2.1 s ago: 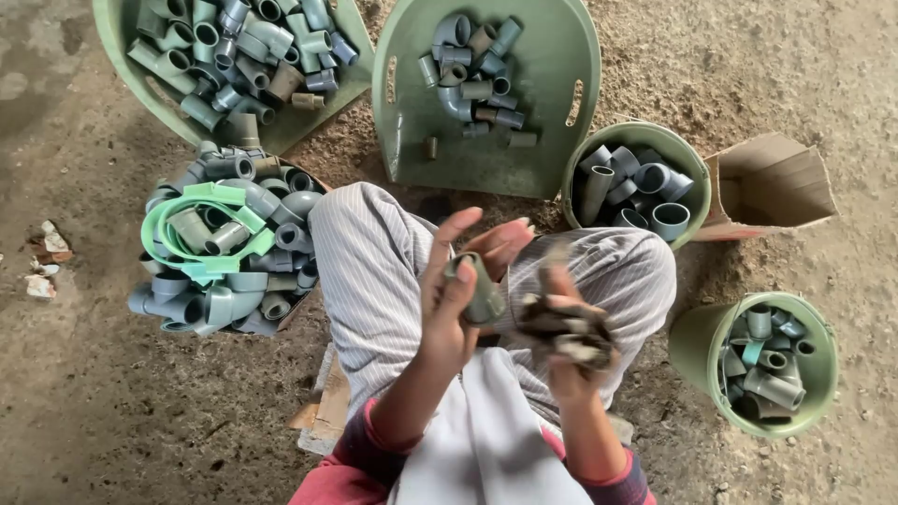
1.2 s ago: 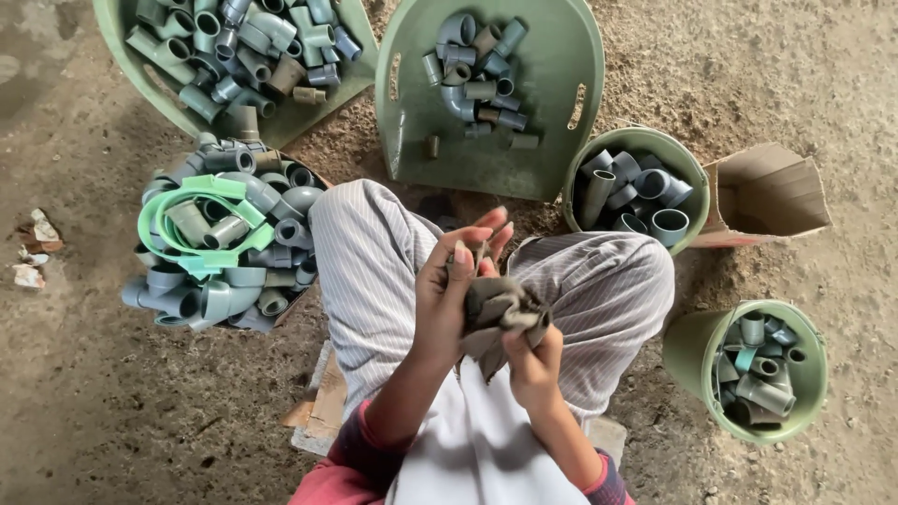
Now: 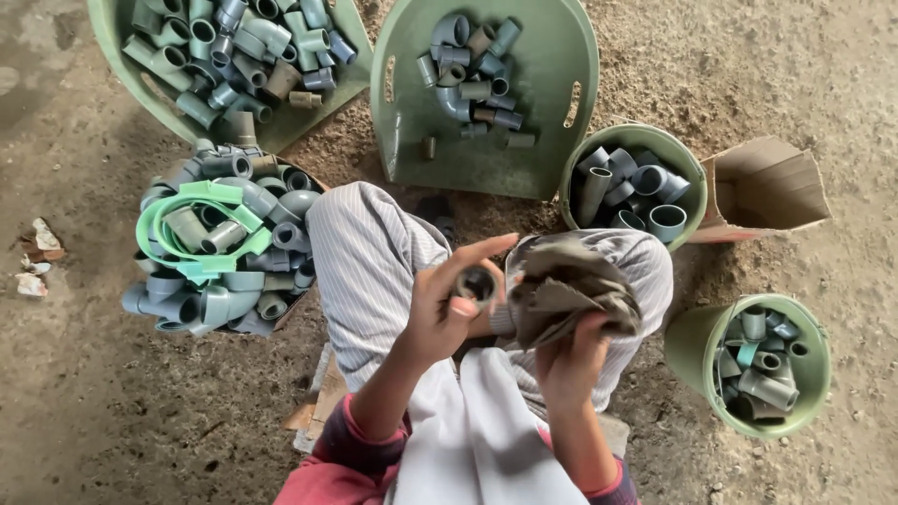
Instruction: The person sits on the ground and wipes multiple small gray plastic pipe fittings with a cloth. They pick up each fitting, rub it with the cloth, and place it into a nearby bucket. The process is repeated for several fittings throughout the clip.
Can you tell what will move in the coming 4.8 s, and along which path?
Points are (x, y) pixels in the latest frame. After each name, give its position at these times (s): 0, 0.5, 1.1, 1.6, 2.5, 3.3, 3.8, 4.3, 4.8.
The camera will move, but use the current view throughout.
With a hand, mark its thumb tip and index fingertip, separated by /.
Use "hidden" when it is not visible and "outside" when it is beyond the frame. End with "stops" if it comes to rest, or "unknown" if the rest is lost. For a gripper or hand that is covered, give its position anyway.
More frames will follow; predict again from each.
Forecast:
gray-brown wiping cloth: (568, 290) (515, 316) (551, 295) (569, 309) (547, 295) (530, 331) (559, 316) (557, 301) (533, 322)
gray-green pipe coupling: (476, 285) (493, 293) (507, 275) (533, 281) (526, 324) (497, 298) (503, 289) (505, 286) (484, 277)
left hand: (466, 311)/(511, 239) (527, 316)/(522, 195) (504, 277)/(498, 231) (522, 307)/(514, 258) (532, 364)/(551, 292) (480, 284)/(512, 273) (494, 283)/(491, 272) (499, 308)/(498, 275) (472, 281)/(479, 254)
right hand: (612, 313)/(573, 281) (488, 333)/(523, 260) (524, 291)/(562, 242) (540, 302)/(608, 252) (543, 283)/(520, 249) (493, 330)/(540, 273) (536, 313)/(574, 269) (548, 281)/(566, 247) (502, 325)/(512, 285)

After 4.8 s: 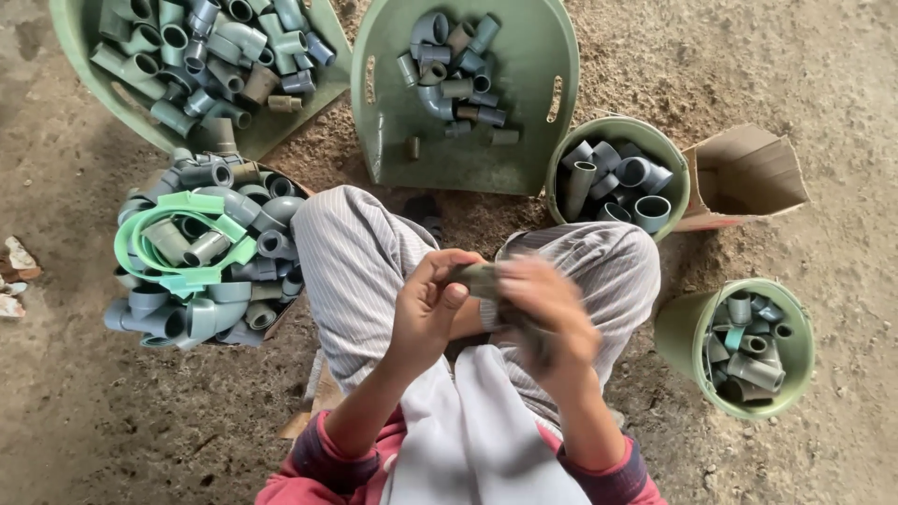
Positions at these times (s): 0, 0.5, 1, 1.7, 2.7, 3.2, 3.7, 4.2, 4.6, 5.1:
gray-brown wiping cloth: (525, 323) (525, 307) (555, 282) (576, 253) (445, 164) (465, 156) (553, 210) (524, 262) (557, 294) (553, 306)
gray-green pipe coupling: (474, 279) (473, 278) (469, 283) (563, 218) (617, 141) stops
olive-brown threaded pipe adapter: (413, 147) (413, 147) (413, 147) (413, 147) (406, 156) (430, 132) (488, 190) (497, 238) (531, 261) (525, 269)
left hand: (462, 284)/(468, 256) (463, 300)/(451, 276) (468, 311)/(472, 247) (562, 219)/(579, 206) (412, 161)/(399, 162) (441, 147)/(427, 137) (489, 211)/(490, 180) (498, 252)/(490, 227) (526, 278)/(527, 250) (506, 285)/(509, 253)
right hand: (494, 327)/(503, 286) (500, 298)/(511, 273) (559, 274)/(550, 253) (580, 233)/(577, 234) (431, 162)/(436, 155) (448, 150)/(456, 136) (546, 219)/(579, 191) (517, 267)/(545, 228) (566, 287)/(588, 237) (551, 295)/(556, 250)

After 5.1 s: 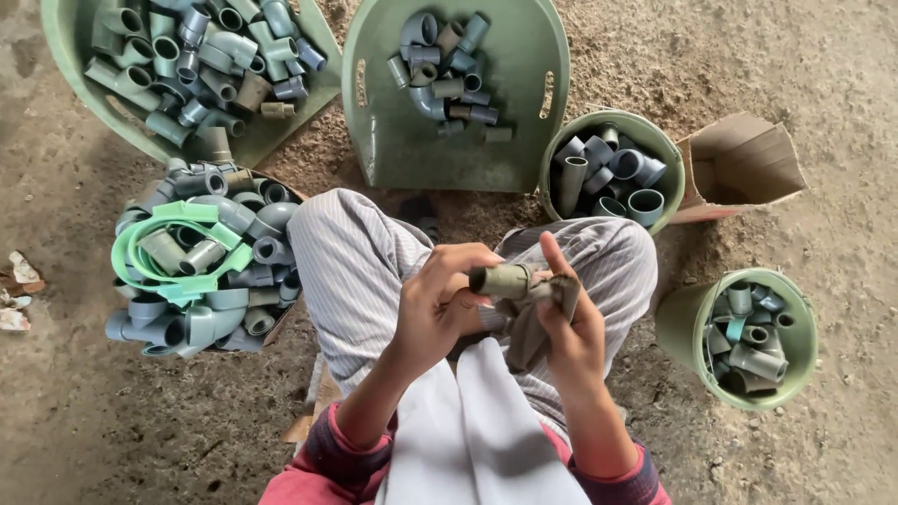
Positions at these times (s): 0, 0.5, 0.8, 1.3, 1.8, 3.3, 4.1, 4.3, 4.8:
gray-brown wiping cloth: (544, 311) (530, 317) (547, 291) (528, 264) (479, 290) (504, 316) (476, 309) (476, 311) (455, 317)
olive-brown threaded pipe adapter: (502, 282) (498, 283) (459, 266) (464, 304) (456, 298) (453, 312) (442, 313) (442, 309) (433, 285)
left hand: (491, 294)/(495, 261) (496, 298)/(488, 260) (445, 274)/(460, 238) (413, 283)/(471, 275) (415, 275)/(468, 268) (410, 361)/(466, 285) (395, 338)/(434, 272) (409, 330)/(438, 268) (369, 282)/(411, 245)
right hand: (541, 300)/(546, 254) (533, 322)/(557, 266) (571, 261)/(561, 266) (543, 285)/(533, 239) (472, 332)/(465, 297) (488, 349)/(512, 289) (472, 362)/(468, 338) (461, 373)/(459, 351) (439, 335)/(436, 325)

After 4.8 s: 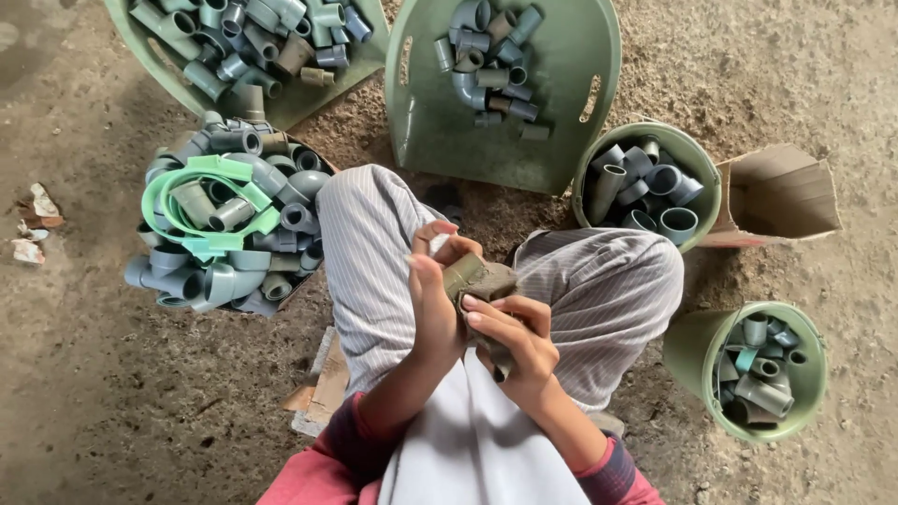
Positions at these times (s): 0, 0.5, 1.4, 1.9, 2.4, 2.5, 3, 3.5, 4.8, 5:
gray-brown wiping cloth: (490, 311) (499, 310) (504, 313) (493, 304) (509, 315) (499, 309) (499, 300) (495, 313) (507, 322) (529, 295)
olive-brown threaded pipe adapter: (464, 276) (470, 300) (472, 303) (465, 306) (472, 311) (470, 306) (472, 302) (472, 306) (481, 303) (477, 314)
left hand: (410, 265)/(451, 233) (445, 335)/(450, 253) (391, 253)/(467, 242) (399, 302)/(463, 234) (390, 294)/(458, 243) (430, 316)/(481, 236) (392, 288)/(453, 224) (400, 257)/(430, 195) (442, 336)/(458, 247) (402, 316)/(454, 248)
right hand: (471, 328)/(470, 317) (477, 371)/(473, 342) (479, 339)/(483, 332) (494, 349)/(481, 325) (493, 322)/(499, 314) (480, 345)/(487, 338) (484, 320)/(487, 313) (477, 332)/(472, 321) (507, 343)/(492, 343) (531, 310)/(524, 292)

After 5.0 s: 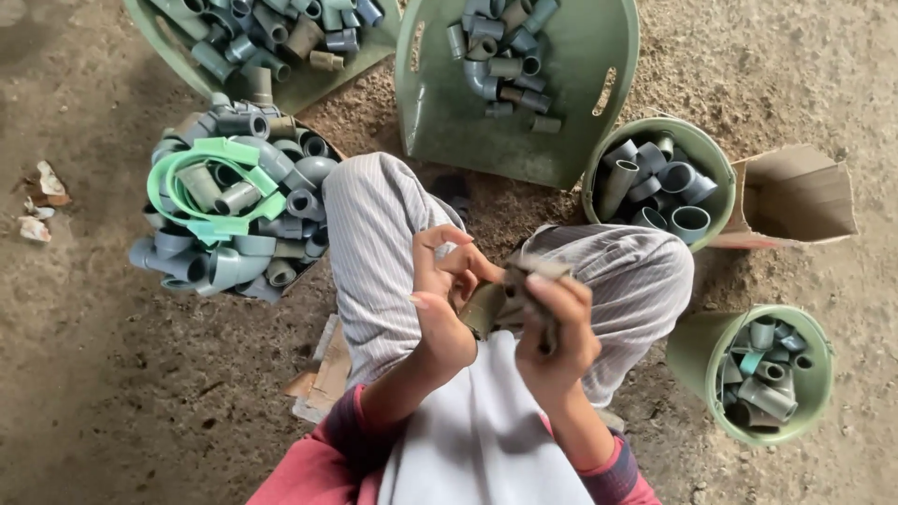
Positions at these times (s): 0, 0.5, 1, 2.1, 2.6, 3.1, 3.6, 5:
gray-brown wiping cloth: (537, 290) (509, 299) (493, 298) (529, 298) (570, 275) (624, 249) (536, 164) (560, 246)
olive-brown threaded pipe adapter: (483, 307) (472, 303) (470, 299) (476, 291) (539, 252) (671, 187) stops
gray-green pipe coupling: (546, 123) (546, 123) (546, 123) (546, 123) (546, 123) (546, 123) (517, 143) (525, 255)
left hand: (408, 307)/(463, 240) (426, 324)/(469, 233) (401, 289)/(458, 217) (405, 255)/(457, 223) (516, 213)/(529, 209) (624, 177)/(634, 188) (517, 148)/(518, 145) (462, 237)/(503, 259)
right hand: (539, 305)/(533, 287) (496, 315)/(486, 298) (492, 331)/(490, 301) (511, 327)/(539, 270) (549, 271)/(571, 245) (669, 220)/(662, 216) (542, 142)/(558, 139) (535, 277)/(537, 246)

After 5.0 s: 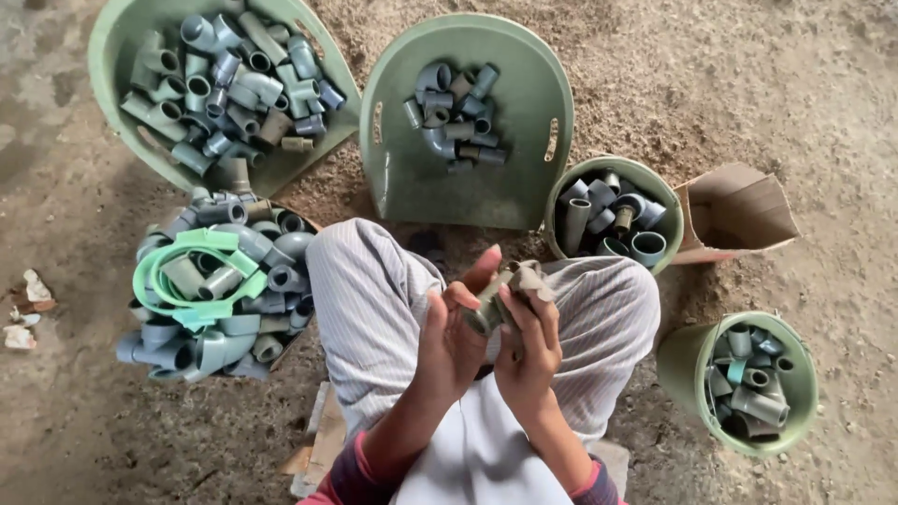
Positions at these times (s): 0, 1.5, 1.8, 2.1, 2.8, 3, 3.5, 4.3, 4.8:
gray-brown wiping cloth: (526, 289) (480, 335) (489, 330) (501, 331) (512, 327) (509, 333) (522, 326) (553, 307) (544, 305)
gray-green pipe coupling: (488, 304) (462, 342) (469, 342) (469, 348) (476, 311) (485, 308) (496, 303) (518, 297) (510, 314)
left hand: (432, 293)/(473, 309) (422, 313)/(428, 272) (429, 307)/(432, 268) (423, 317)/(437, 281) (420, 291)/(495, 277) (448, 304)/(494, 280) (465, 316)/(499, 274) (512, 332)/(512, 262) (506, 354)/(509, 278)
right hand: (507, 321)/(505, 292) (489, 394)/(485, 353) (498, 353)/(496, 338) (501, 344)/(518, 328) (503, 352)/(521, 327) (498, 358)/(515, 336) (502, 349)/(513, 326) (548, 321)/(551, 287) (536, 322)/(536, 298)

